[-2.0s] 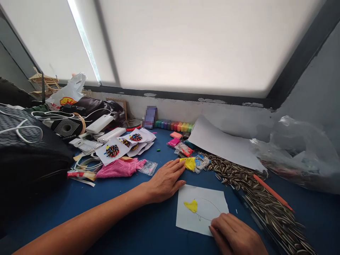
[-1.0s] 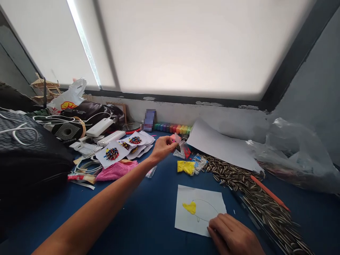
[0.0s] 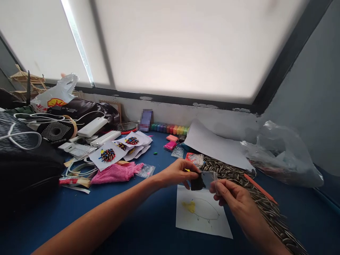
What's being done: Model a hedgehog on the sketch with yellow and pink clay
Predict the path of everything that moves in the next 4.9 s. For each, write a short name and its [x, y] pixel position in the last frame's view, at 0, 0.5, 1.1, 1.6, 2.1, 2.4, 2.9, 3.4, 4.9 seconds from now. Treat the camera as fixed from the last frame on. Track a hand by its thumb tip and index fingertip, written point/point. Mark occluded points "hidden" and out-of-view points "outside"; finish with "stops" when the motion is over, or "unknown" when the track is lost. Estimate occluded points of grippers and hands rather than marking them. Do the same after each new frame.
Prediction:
small clear bag of black clay: [202, 181] [204, 187] [217, 182] [213, 184] [212, 184] [210, 180] [209, 181] [210, 184] [208, 184]
left hand: [204, 178]/[202, 177] [207, 182]/[204, 180] [197, 180]/[198, 179] [187, 187]/[190, 189] [209, 172]/[207, 174] [212, 173]/[202, 173] [214, 184]/[208, 177] [213, 192]/[209, 181] [215, 191]/[209, 182]
right hand: [214, 179]/[210, 189] [214, 187]/[210, 197] [223, 183]/[218, 188] [220, 186]/[214, 191] [218, 187]/[213, 195] [216, 187]/[224, 195] [219, 190]/[214, 189] [215, 188]/[211, 192] [214, 189]/[212, 193]

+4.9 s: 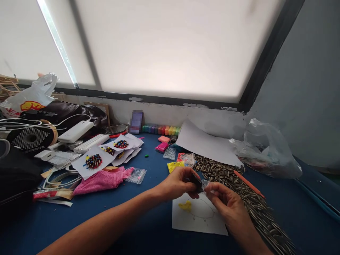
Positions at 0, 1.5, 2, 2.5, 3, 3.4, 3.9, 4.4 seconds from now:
small clear bag of black clay: [199, 184] [200, 185] [199, 185] [199, 186] [200, 185] [201, 185] [194, 174] [193, 176]
left hand: [206, 191]/[200, 182] [209, 188]/[199, 184] [198, 198]/[199, 182] [207, 190]/[199, 180] [207, 191]/[200, 183] [208, 187]/[200, 181] [195, 173]/[191, 167] [199, 179]/[192, 169]
right hand: [205, 189]/[204, 192] [203, 191]/[203, 196] [204, 192]/[202, 195] [202, 193]/[198, 194] [200, 193]/[201, 199] [202, 189]/[203, 195] [213, 182]/[209, 181] [219, 179]/[213, 182]

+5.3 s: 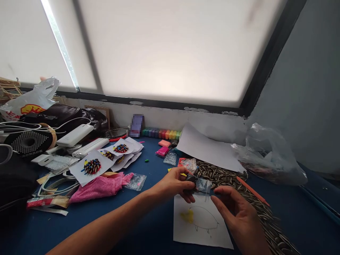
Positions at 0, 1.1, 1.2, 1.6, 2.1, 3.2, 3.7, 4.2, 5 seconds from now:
small clear bag of black clay: [199, 184] [202, 193] [202, 193] [198, 185] [182, 166] [177, 172] stops
tiny piece of black clay: [212, 192] hidden hidden [210, 193] [211, 192] [201, 210] [201, 207] [199, 210] [202, 214]
left hand: [203, 187]/[193, 178] [209, 197]/[201, 185] [208, 197]/[202, 185] [196, 186]/[194, 177] [179, 169]/[184, 164] [205, 203]/[202, 216] [202, 204]/[198, 212] [202, 208]/[202, 220] [206, 214]/[206, 224]
right hand: [211, 196]/[213, 193] [206, 201]/[205, 200] [206, 201]/[206, 201] [211, 195]/[209, 197] [212, 192]/[208, 197] [201, 210]/[200, 207] [202, 211]/[200, 207] [200, 214]/[198, 218] [200, 216]/[196, 215]

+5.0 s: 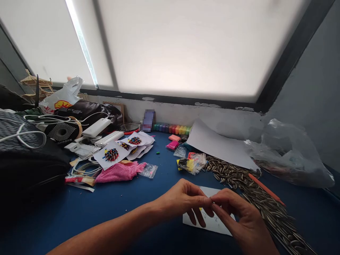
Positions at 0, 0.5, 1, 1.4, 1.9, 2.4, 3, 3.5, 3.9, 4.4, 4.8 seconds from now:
tiny piece of black clay: [211, 203] [210, 204] [209, 203] [208, 202] hidden hidden [209, 200] [211, 198] [211, 197] [206, 200] [205, 199]
left hand: [215, 202]/[215, 213] [214, 200]/[214, 217] [216, 201]/[208, 210] [215, 203]/[207, 211] [206, 191]/[204, 195] [195, 178]/[193, 183] [197, 183]/[195, 188] [197, 178]/[189, 184] [196, 181]/[191, 188] [189, 187]/[191, 190] [190, 187]/[191, 190]
right hand: [209, 204]/[206, 204] [209, 203]/[207, 210] [209, 203]/[204, 204] [208, 204]/[204, 208] [219, 196]/[214, 197] [210, 196]/[209, 202] [208, 197]/[206, 204] [208, 196]/[211, 211] [209, 195]/[214, 215] [205, 199]/[208, 213] [205, 200]/[202, 203]

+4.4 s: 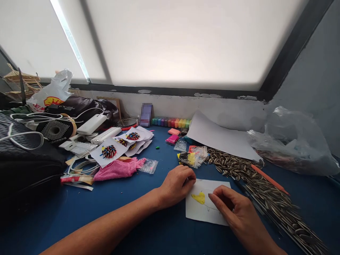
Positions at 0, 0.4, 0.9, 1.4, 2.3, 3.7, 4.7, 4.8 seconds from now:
tiny piece of black clay: [209, 194] [208, 193] [209, 192] [206, 194] [202, 194] [201, 195] [202, 198] [202, 198]
left hand: [192, 181]/[194, 184] [192, 181]/[194, 183] [192, 181]/[193, 184] [191, 181]/[194, 183] [191, 181]/[194, 183] [191, 181]/[194, 183] [197, 177]/[196, 181] [203, 183]/[202, 186]
right hand: [209, 193]/[212, 206] [208, 194]/[205, 196] [209, 193]/[207, 197] [207, 194]/[205, 198] [206, 194]/[201, 196] [211, 198]/[199, 197] [214, 190]/[209, 187] [212, 190]/[208, 193]

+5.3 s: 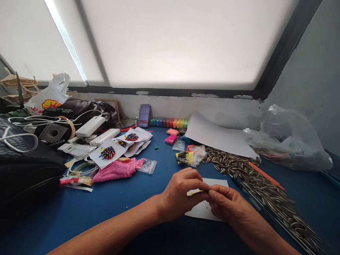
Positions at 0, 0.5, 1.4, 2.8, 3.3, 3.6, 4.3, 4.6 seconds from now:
small clear bag of black clay: [188, 157] [188, 157] [193, 156] [204, 182] [202, 184] [203, 187] [207, 194] [207, 192]
left hand: [213, 194]/[212, 191] [185, 161]/[187, 157] [186, 161]/[187, 154] [208, 181]/[205, 181] [211, 194]/[206, 174] [213, 196]/[207, 182] [218, 197]/[204, 191] [215, 191]/[209, 190]
right hand: [209, 190]/[206, 200] [214, 181]/[215, 191] [214, 180]/[213, 191] [218, 182]/[214, 191] [211, 195]/[211, 200] [209, 195]/[207, 192] [207, 201]/[211, 206] [208, 197]/[213, 204]

